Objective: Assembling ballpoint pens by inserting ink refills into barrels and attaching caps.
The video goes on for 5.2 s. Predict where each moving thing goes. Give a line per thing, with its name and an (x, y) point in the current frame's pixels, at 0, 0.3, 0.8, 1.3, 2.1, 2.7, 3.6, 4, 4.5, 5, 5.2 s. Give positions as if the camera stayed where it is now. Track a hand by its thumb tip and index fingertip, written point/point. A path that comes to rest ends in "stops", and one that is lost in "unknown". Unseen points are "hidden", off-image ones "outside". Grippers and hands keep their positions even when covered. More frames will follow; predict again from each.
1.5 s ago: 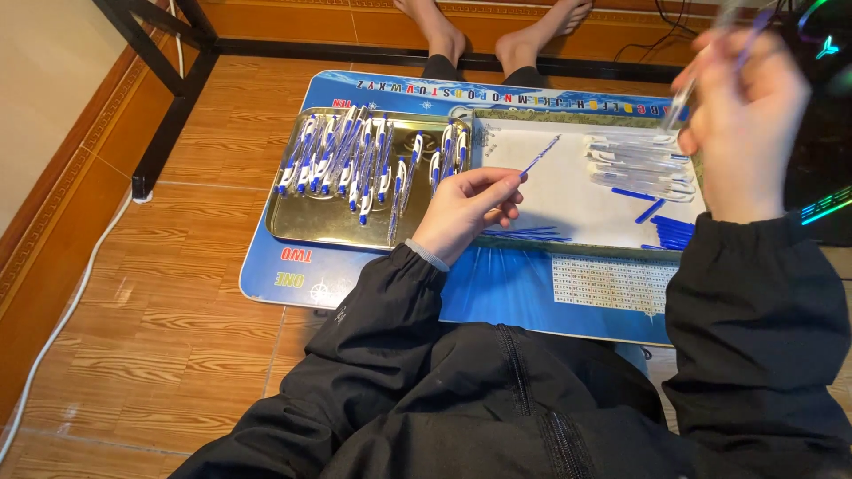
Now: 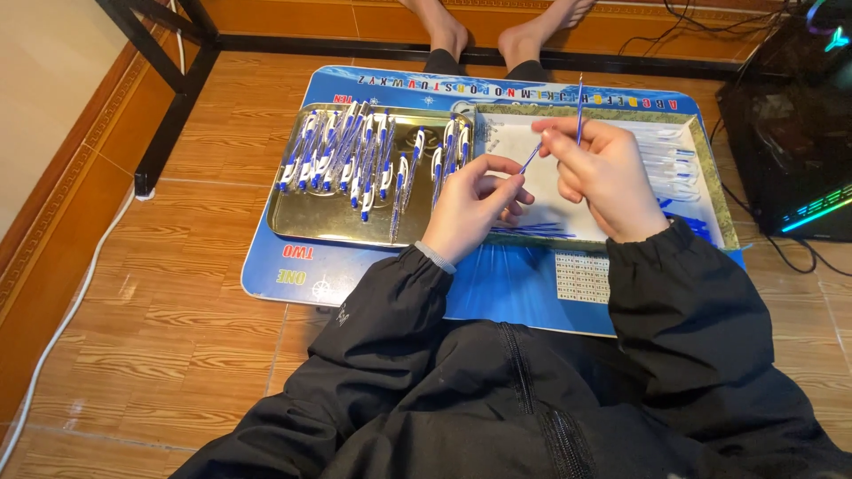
blue ink refill: (579, 117) (596, 87) (493, 118) (512, 97) (586, 121) (535, 153) (534, 153) (542, 143) (539, 144) (537, 151) (535, 152)
blue and white ballpoint pen: (414, 164) (414, 164) (414, 164) (414, 164) (421, 154) (514, 157) (497, 164) (496, 165) (503, 163) (498, 168) (497, 171)
left hand: (520, 179)/(521, 173) (519, 212)/(521, 215) (526, 237)/(519, 239) (516, 206)/(513, 202) (406, 168)/(398, 167) (506, 180)/(514, 176) (490, 164)/(494, 170) (493, 168)/(500, 167) (497, 169)/(501, 169) (504, 177)/(495, 170) (508, 180)/(494, 171)
right hand: (546, 132)/(538, 124) (568, 100)/(559, 98) (478, 132)/(475, 134) (494, 116)/(494, 116) (562, 138)/(546, 141) (517, 152)/(509, 179) (516, 168)/(506, 178) (524, 156)/(510, 161) (520, 159)/(510, 166) (518, 165)/(506, 167) (519, 168)/(505, 170)

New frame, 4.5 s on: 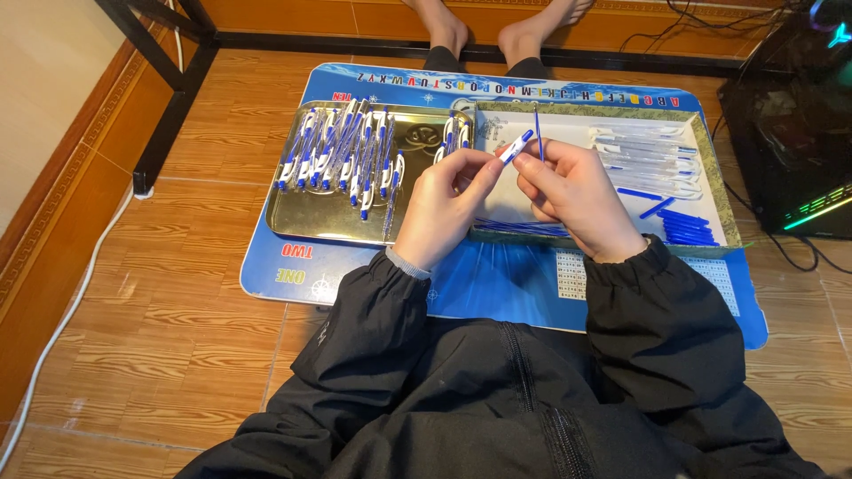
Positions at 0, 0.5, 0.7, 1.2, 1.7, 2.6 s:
blue ink refill: (539, 140) (537, 147) (535, 148) (534, 148) (547, 146) (557, 149)
blue and white ballpoint pen: (502, 160) (497, 165) (497, 168) (496, 168) (484, 154) (492, 169)
left hand: (497, 166)/(501, 166) (504, 174)/(494, 166) (508, 177)/(494, 167) (508, 177)/(493, 171) (480, 161)/(481, 155) (500, 170)/(493, 156)
right hand: (520, 156)/(510, 163) (517, 161)/(506, 163) (519, 165)/(505, 166) (516, 167)/(502, 165) (531, 141)/(522, 185) (533, 146)/(502, 148)

